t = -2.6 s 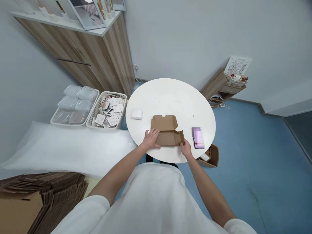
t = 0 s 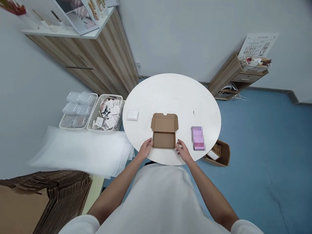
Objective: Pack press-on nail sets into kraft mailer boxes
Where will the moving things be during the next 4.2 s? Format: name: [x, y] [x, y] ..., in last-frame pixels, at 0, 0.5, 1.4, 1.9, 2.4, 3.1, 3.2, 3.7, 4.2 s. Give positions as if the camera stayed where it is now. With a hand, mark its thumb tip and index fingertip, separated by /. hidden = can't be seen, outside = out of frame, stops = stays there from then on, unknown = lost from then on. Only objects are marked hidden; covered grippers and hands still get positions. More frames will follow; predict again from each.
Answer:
white foam-wrapped nail set: [133, 115] [133, 115] [133, 115] [133, 116] [144, 122] [171, 134] stops
left hand: [152, 142]/[152, 138] [160, 136]/[159, 133] [128, 124]/[125, 121] [130, 117]/[130, 116] [140, 125]/[139, 122] [165, 138]/[167, 133] [166, 139]/[167, 134] [166, 136]/[166, 131] [155, 114]/[159, 119]
right hand: [176, 145]/[178, 140] [182, 140]/[182, 135] [142, 134]/[143, 126] [137, 118]/[139, 116] [150, 126]/[151, 122] [177, 139]/[175, 134] [176, 139]/[174, 135] [177, 136]/[176, 134] [190, 117]/[186, 120]

